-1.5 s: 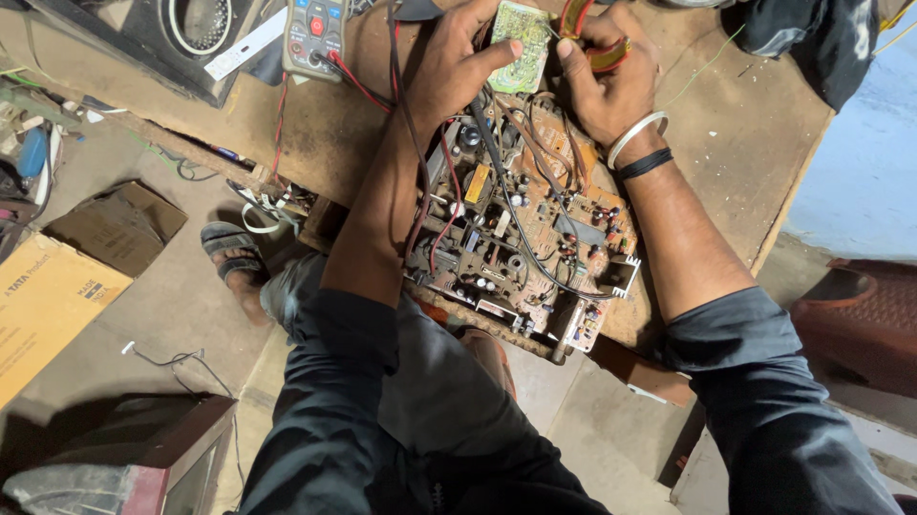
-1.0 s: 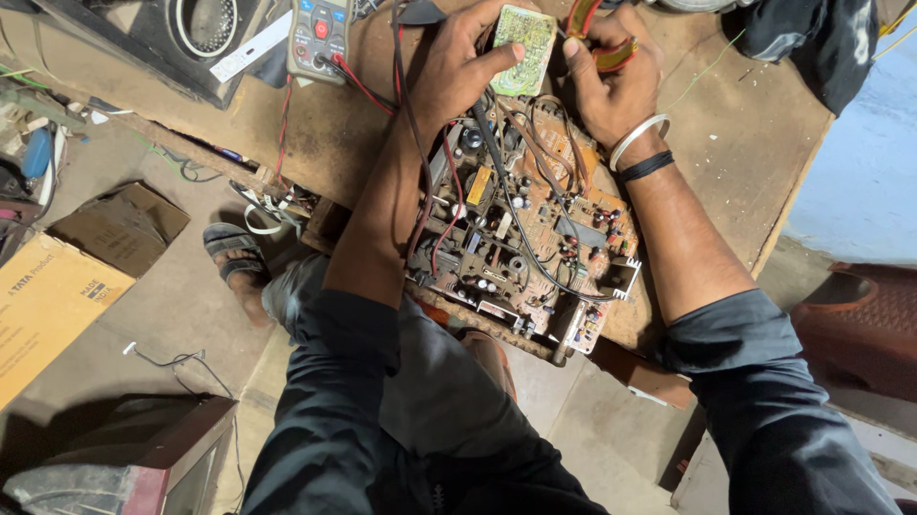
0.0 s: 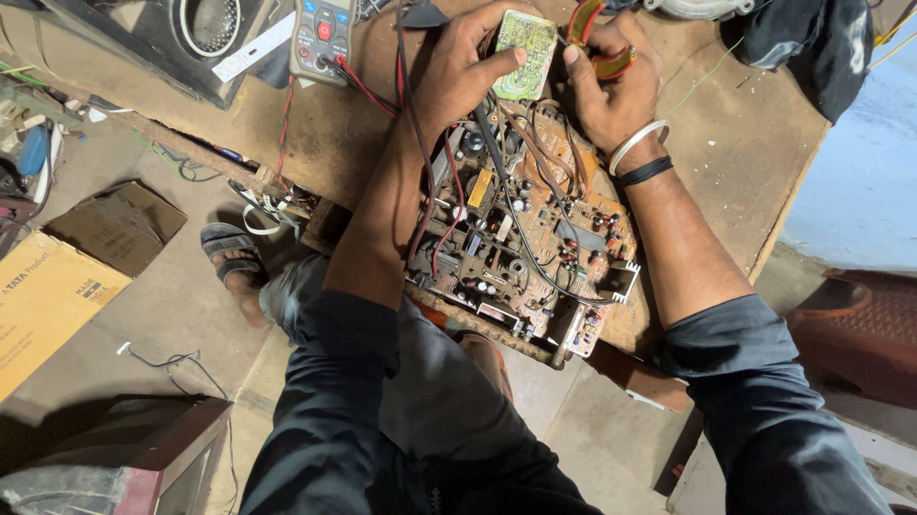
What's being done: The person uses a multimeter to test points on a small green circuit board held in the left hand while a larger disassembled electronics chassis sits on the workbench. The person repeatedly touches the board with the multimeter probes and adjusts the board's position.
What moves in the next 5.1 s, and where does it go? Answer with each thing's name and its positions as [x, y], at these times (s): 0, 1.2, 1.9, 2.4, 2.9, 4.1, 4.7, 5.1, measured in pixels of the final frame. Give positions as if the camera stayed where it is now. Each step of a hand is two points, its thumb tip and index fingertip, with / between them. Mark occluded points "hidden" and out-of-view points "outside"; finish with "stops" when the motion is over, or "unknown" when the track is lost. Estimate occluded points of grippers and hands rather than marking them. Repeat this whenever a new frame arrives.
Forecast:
small green circuit board: [524, 54] [520, 56] [526, 55] [527, 34] [506, 15] [495, 35] [511, 50] [491, 56]
red and yellow handled wire cutters: [595, 47] [568, 75] [577, 72] [594, 71] [590, 84] [637, 46] [655, 138] [557, 74]
left hand: [527, 54]/[535, 25] [528, 60]/[535, 19] [530, 61]/[544, 21] [505, 20]/[508, 34] [495, 29]/outside [503, 41]/outside [514, 48]/[508, 15] [489, 44]/[489, 30]
right hand: [569, 48]/[579, 41] [564, 57]/[561, 33] [578, 67]/[565, 40] [583, 54]/[585, 37] [580, 73]/[579, 53] [603, 30]/[611, 19] [610, 120]/[622, 75] [536, 86]/[532, 69]

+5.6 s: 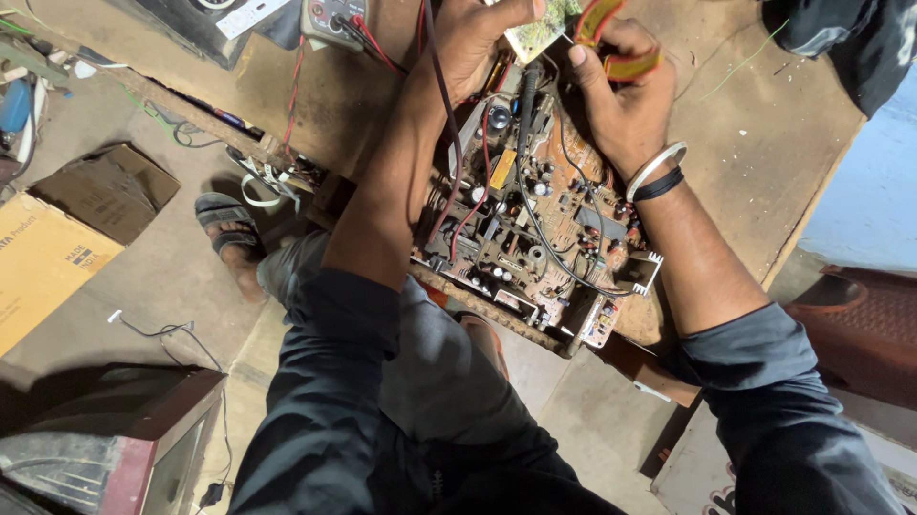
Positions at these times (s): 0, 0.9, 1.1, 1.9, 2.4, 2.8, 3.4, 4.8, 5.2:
small green circuit board: [536, 23] [534, 16] [534, 15] [539, 14] [540, 22] [537, 20] [477, 10] outside outside
red and yellow handled wire cutters: [610, 46] [621, 43] [616, 47] [628, 44] [627, 45] [628, 49] [551, 35] [618, 15] [649, 19]
left hand: [536, 8]/[535, 1] [527, 1]/outside [530, 0]/outside [545, 8]/outside [543, 11]/outside [538, 12]/outside [486, 29]/outside outside outside
right hand: [580, 45]/[588, 27] [579, 49]/[588, 35] [577, 47]/[589, 37] [588, 46]/[594, 41] [589, 46]/[598, 40] [586, 46]/[595, 40] [530, 65]/[541, 52] [596, 50]/[612, 16] [625, 48]/[640, 16]

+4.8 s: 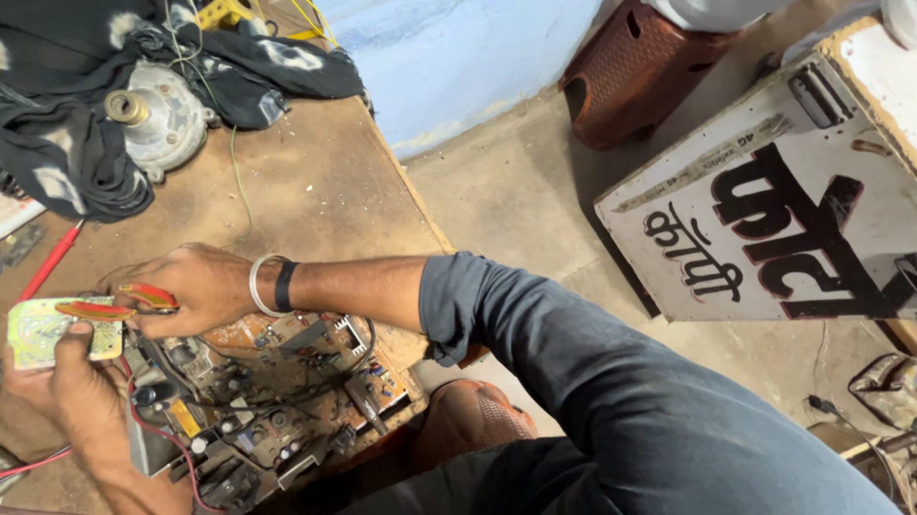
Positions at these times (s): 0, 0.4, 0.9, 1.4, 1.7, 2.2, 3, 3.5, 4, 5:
small green circuit board: [64, 330] [74, 321] [59, 317] outside outside outside [95, 279] [67, 307] [35, 340] [24, 377]
red and yellow handled wire cutters: [126, 303] [140, 284] [124, 273] outside outside outside [63, 301] [20, 360] [33, 334] [9, 374]
left hand: [83, 325]/[49, 313] [94, 320]/[60, 303] [76, 325]/[49, 311] [62, 353]/[46, 348] [51, 356]/[30, 349] [23, 346]/outside [55, 301]/[49, 290] unknown
right hand: [145, 327]/[126, 306] [152, 310]/[135, 289] [133, 301]/[130, 283] outside outside outside [41, 330]/[57, 303] [12, 362]/outside outside/[6, 334] outside

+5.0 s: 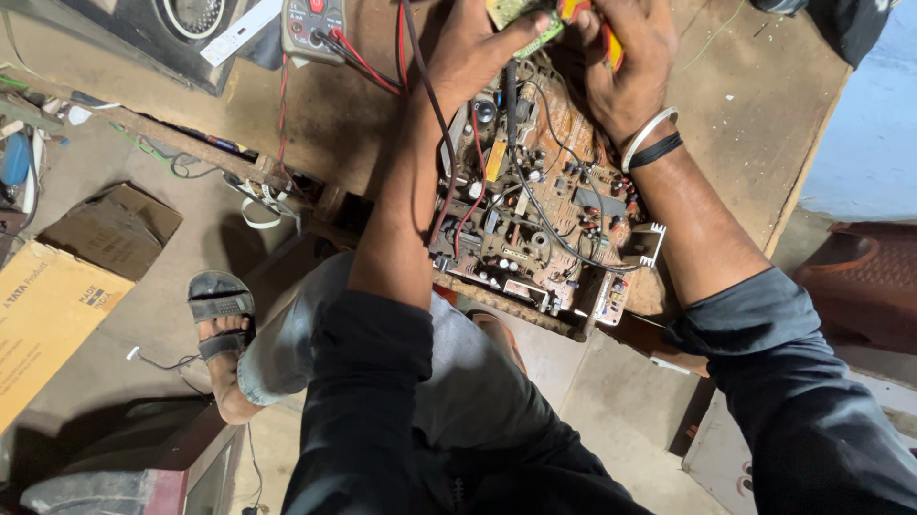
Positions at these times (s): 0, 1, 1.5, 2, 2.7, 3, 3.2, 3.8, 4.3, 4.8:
small green circuit board: [524, 20] [514, 22] [520, 18] [516, 21] [513, 16] [510, 13] stops
red and yellow handled wire cutters: [595, 26] [598, 29] [598, 36] [590, 48] [593, 38] [593, 36] [594, 34] [592, 34] [585, 37] [602, 16]
left hand: [547, 26]/outside outside outside outside outside stops
right hand: [593, 13]/outside [575, 20]/[583, 11] [563, 34]/[571, 20] [554, 43]/[567, 28] [555, 38]/[571, 22] [548, 39]/[571, 25] [552, 38]/[571, 29] [548, 35]/[570, 25] [543, 41]/[569, 34] [554, 21]/[578, 16]

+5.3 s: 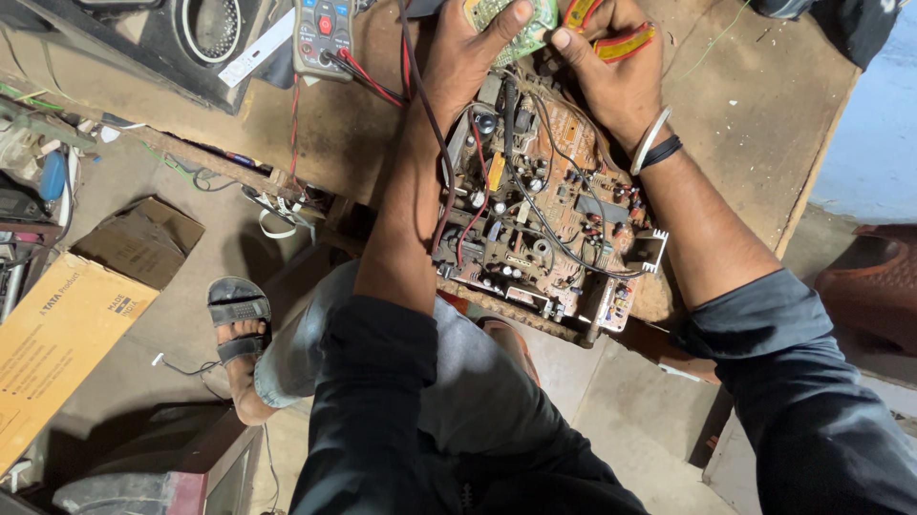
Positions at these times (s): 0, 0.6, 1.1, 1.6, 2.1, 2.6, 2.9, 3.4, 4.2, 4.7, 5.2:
red and yellow handled wire cutters: [600, 31] [621, 31] [619, 32] [607, 36] [617, 31] [615, 31] [600, 40] [594, 49] [613, 27] [614, 27] [603, 36]
left hand: [527, 10]/outside [528, 17]/outside [527, 16]/outside [527, 11]/outside [527, 13]/[527, 0] [518, 3]/outside outside [516, 0]/outside outside/[519, 14] outside/[526, 8] outside/[526, 16]
right hand: [558, 36]/[583, 38] [575, 23]/[614, 39] [569, 30]/[600, 39] [567, 28]/[596, 42] [568, 29]/[593, 40] [565, 30]/[596, 39] [561, 33]/[593, 42] [554, 42]/[585, 48] [568, 32]/[592, 43] [568, 36]/[590, 49] [560, 39]/[590, 51]

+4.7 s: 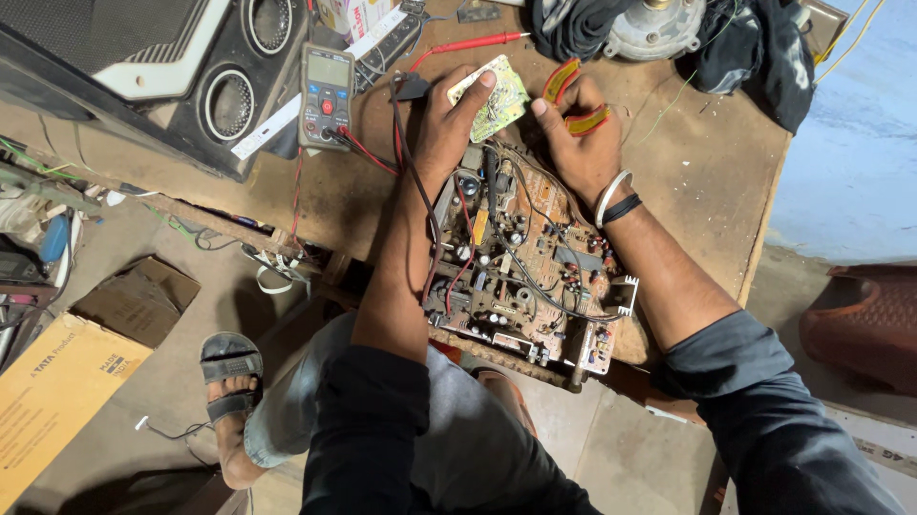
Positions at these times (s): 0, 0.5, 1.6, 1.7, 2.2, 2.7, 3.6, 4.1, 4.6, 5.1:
small green circuit board: [490, 97] [488, 102] [486, 113] [482, 111] [484, 116] [487, 119] [478, 89] stops
red and yellow handled wire cutters: [572, 103] [563, 110] [568, 110] [572, 112] [569, 111] [571, 110] [556, 125] [555, 123] [553, 118] [556, 111]
left hand: [489, 76]/[497, 91] [488, 79]/[498, 96] [486, 88]/[495, 98] [483, 88]/[493, 101] [493, 94]/[489, 114] [496, 97]/[495, 115] [491, 100]/[490, 72] [489, 94]/[492, 74] [491, 92]/[494, 73] [499, 101]/[493, 64]
right hand: [534, 111]/[554, 121] [528, 114]/[554, 122] [530, 115]/[549, 117] [531, 115]/[552, 119] [531, 116]/[553, 121] [531, 113]/[559, 121] [528, 121]/[540, 105] stops

